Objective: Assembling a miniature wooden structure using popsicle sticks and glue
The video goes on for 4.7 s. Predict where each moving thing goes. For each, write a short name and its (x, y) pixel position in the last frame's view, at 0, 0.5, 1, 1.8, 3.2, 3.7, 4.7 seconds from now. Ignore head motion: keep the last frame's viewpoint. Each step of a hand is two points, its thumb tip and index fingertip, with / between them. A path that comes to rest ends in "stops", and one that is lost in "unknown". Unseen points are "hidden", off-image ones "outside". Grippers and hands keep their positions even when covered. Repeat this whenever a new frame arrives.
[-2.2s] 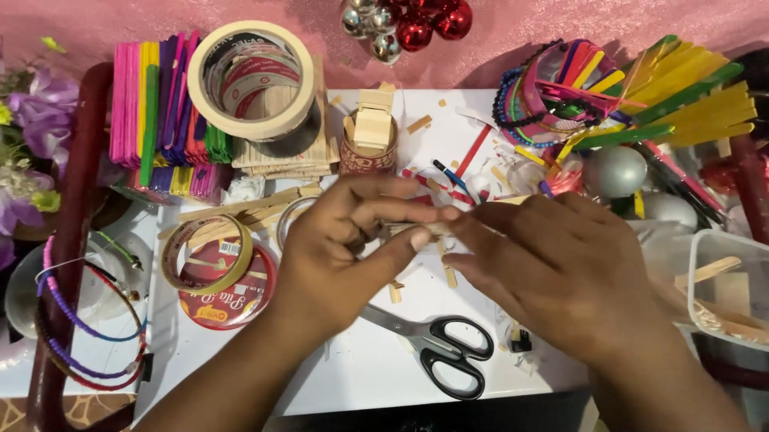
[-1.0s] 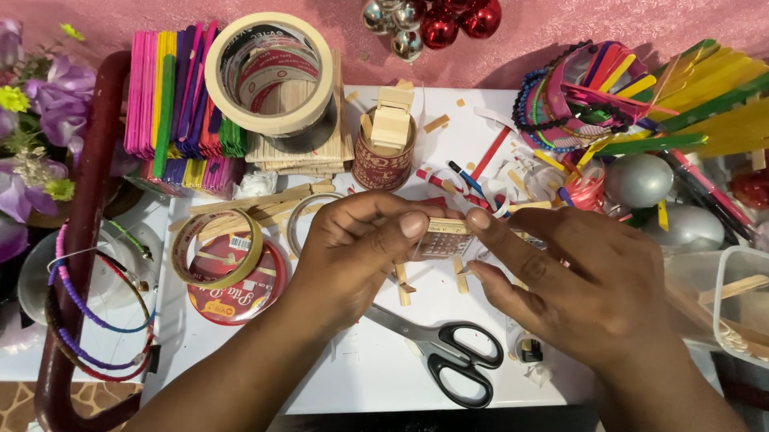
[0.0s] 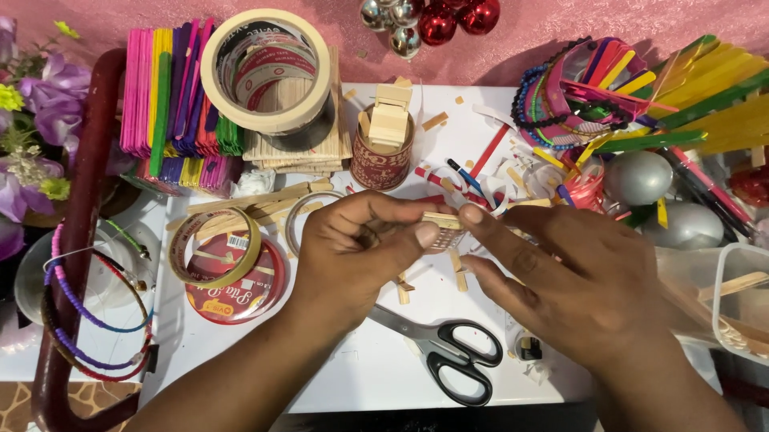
short plain wooden stick piece: (443, 221) (451, 229) (455, 232) (454, 231) (462, 222) (461, 218) (463, 213)
left hand: (434, 235)/(425, 218) (432, 238)/(424, 222) (436, 241)/(427, 226) (434, 240)/(423, 227) (444, 238)/(438, 223) (443, 234)/(441, 224) (441, 227)/(430, 219)
right hand: (469, 258)/(474, 212) (492, 248)/(483, 229) (499, 252)/(488, 233) (496, 249)/(485, 230) (513, 227)/(494, 214) (511, 214)/(485, 213) (504, 222)/(489, 211)

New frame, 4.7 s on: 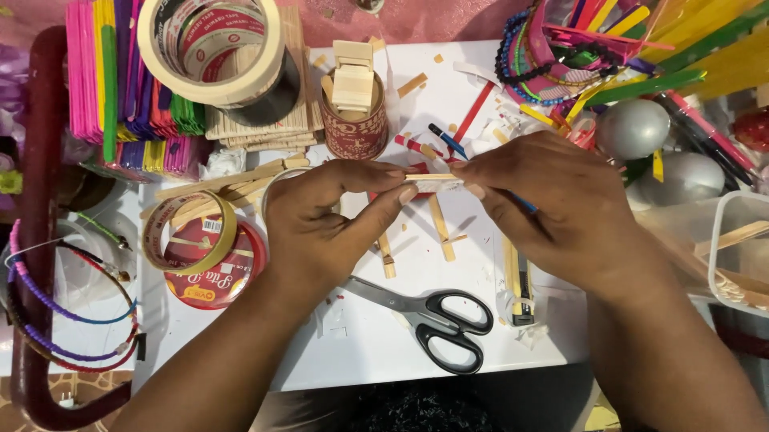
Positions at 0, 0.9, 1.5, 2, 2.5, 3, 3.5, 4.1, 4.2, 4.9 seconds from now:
short plain wooden stick piece: (433, 178) (473, 141) (473, 132) (474, 139) (478, 178) (472, 186) (477, 182) (468, 179) (467, 180) (459, 185)
popsicle stick frame with red panel: (411, 214) (411, 199) (409, 202) (427, 194) (405, 220) (388, 225) (386, 219) stops
left hand: (410, 195)/(396, 186) (382, 207)/(379, 193) (384, 216)/(381, 177) (399, 218)/(410, 172) (400, 258)/(392, 240) (389, 283)/(365, 264) (403, 280)/(375, 272) (407, 283)/(383, 268) (409, 283)/(385, 268) (412, 286)/(384, 269)
right hand: (478, 185)/(461, 175) (503, 153)/(493, 140) (501, 142)/(497, 141) (507, 148)/(494, 143) (497, 181)/(485, 175) (492, 192)/(478, 185) (491, 180)/(470, 169) (476, 188)/(468, 172) (482, 190)/(468, 173) (466, 193)/(450, 170)

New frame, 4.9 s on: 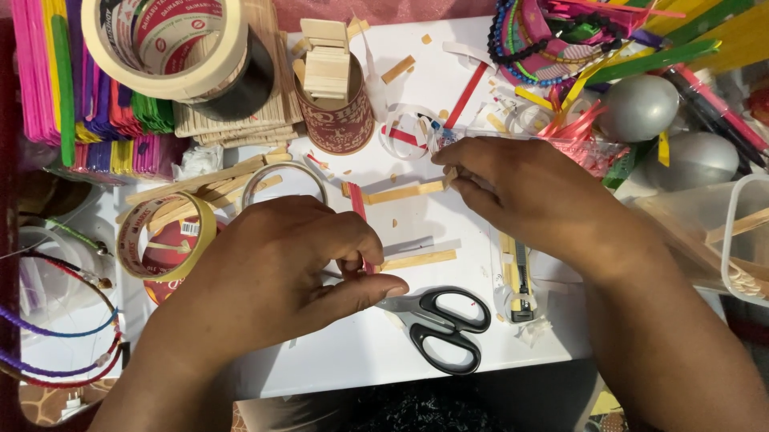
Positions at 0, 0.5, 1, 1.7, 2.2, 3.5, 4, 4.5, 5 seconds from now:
popsicle stick frame with red panel: (371, 220) (372, 220) (375, 219) (377, 218) (386, 221) (399, 218) (397, 218) (397, 218) (401, 225)
left hand: (398, 292)/(367, 273) (399, 291)/(367, 274) (403, 291)/(374, 273) (406, 300)/(375, 273) (406, 301)/(390, 263) (412, 286)/(414, 250) (412, 286)/(415, 250) (408, 284)/(418, 249) (365, 266)/(384, 199)
right hand: (458, 186)/(440, 161) (451, 189)/(438, 168) (451, 193)/(438, 172) (454, 194)/(438, 174) (460, 192)/(445, 179) (460, 180)/(442, 164) stops

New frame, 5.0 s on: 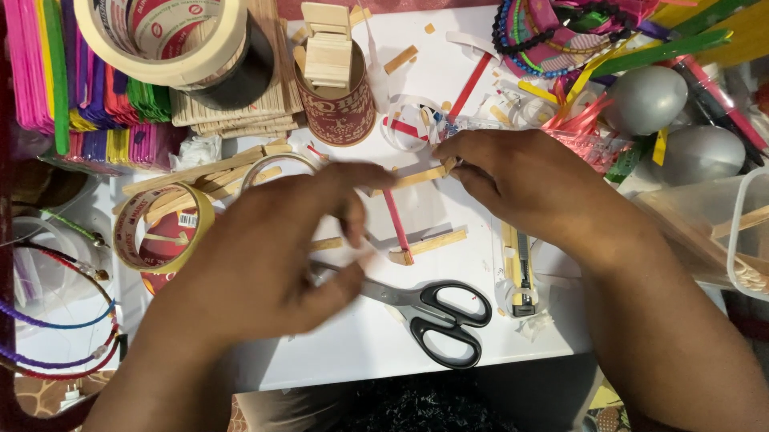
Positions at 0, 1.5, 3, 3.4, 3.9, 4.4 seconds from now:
short plain wooden stick piece: (449, 164) (446, 159) (424, 155) (384, 164) (384, 170) (383, 170)
popsicle stick frame with red panel: (404, 216) (421, 221) (430, 253) (429, 247) (428, 250) (429, 241)
left hand: (367, 258)/(386, 190) (371, 211)/(365, 202) (390, 261)/(382, 262) (394, 253)/(378, 260) (385, 253)/(379, 257) (391, 248)/(384, 250)
right hand: (460, 172)/(441, 154) (457, 166)/(435, 147) (439, 158)/(423, 144) (398, 164)/(388, 153) (395, 174)/(387, 165) (399, 176)/(386, 163)

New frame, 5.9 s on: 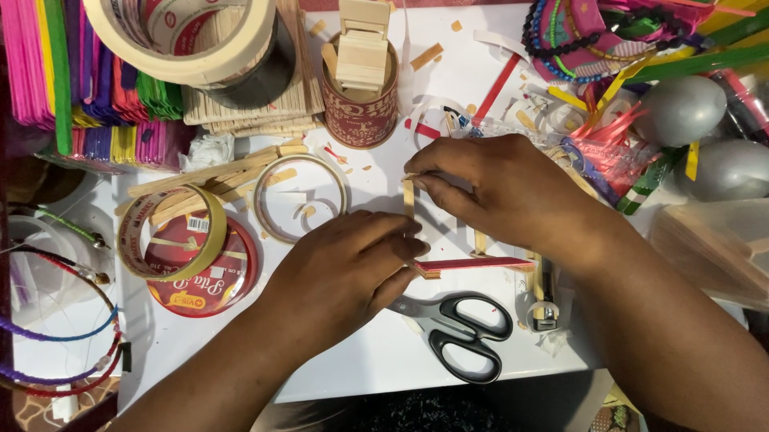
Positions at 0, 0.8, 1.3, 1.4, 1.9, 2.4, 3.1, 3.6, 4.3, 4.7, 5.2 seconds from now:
left hand: (419, 266)/(416, 249) (413, 262)/(414, 239) (413, 261)/(414, 238) (413, 260)/(415, 238) (417, 259)/(414, 238) (411, 264)/(398, 232) stops

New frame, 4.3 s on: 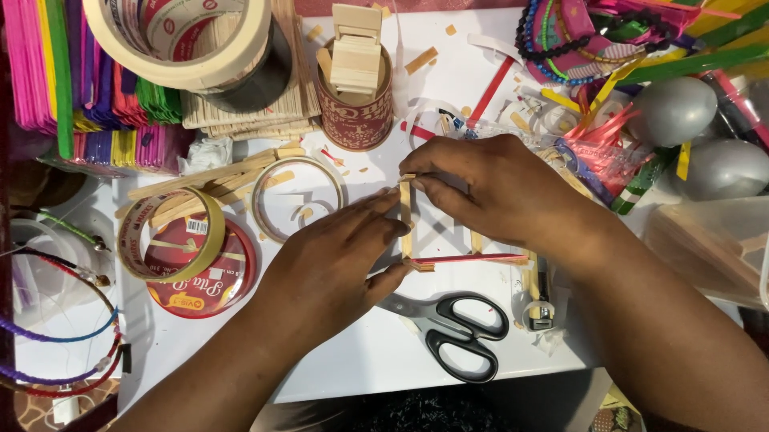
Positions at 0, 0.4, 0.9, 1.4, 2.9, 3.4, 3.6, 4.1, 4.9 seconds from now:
short plain wooden stick piece: (407, 178) (408, 177) (408, 177) (409, 177) hidden hidden hidden (440, 143) (449, 147)
popsicle stick frame with red panel: (455, 250) (456, 250) (456, 249) (457, 249) (481, 183) (458, 157) (446, 153) (390, 142) (382, 148)
left hand: (409, 262)/(397, 231) (410, 262)/(397, 229) (410, 262)/(396, 230) (409, 262)/(397, 230) (413, 263)/(400, 242) (393, 244)/(387, 224) (386, 237)/(379, 216) (354, 211)/(345, 187) (346, 202)/(341, 191)
right hand: (421, 187)/(407, 170) (422, 186)/(406, 169) (423, 185)/(407, 169) (423, 186)/(407, 167) (452, 178)/(435, 141) (451, 161)/(440, 166) (466, 138)/(451, 154) (455, 153)/(441, 118) (455, 155)/(451, 112)

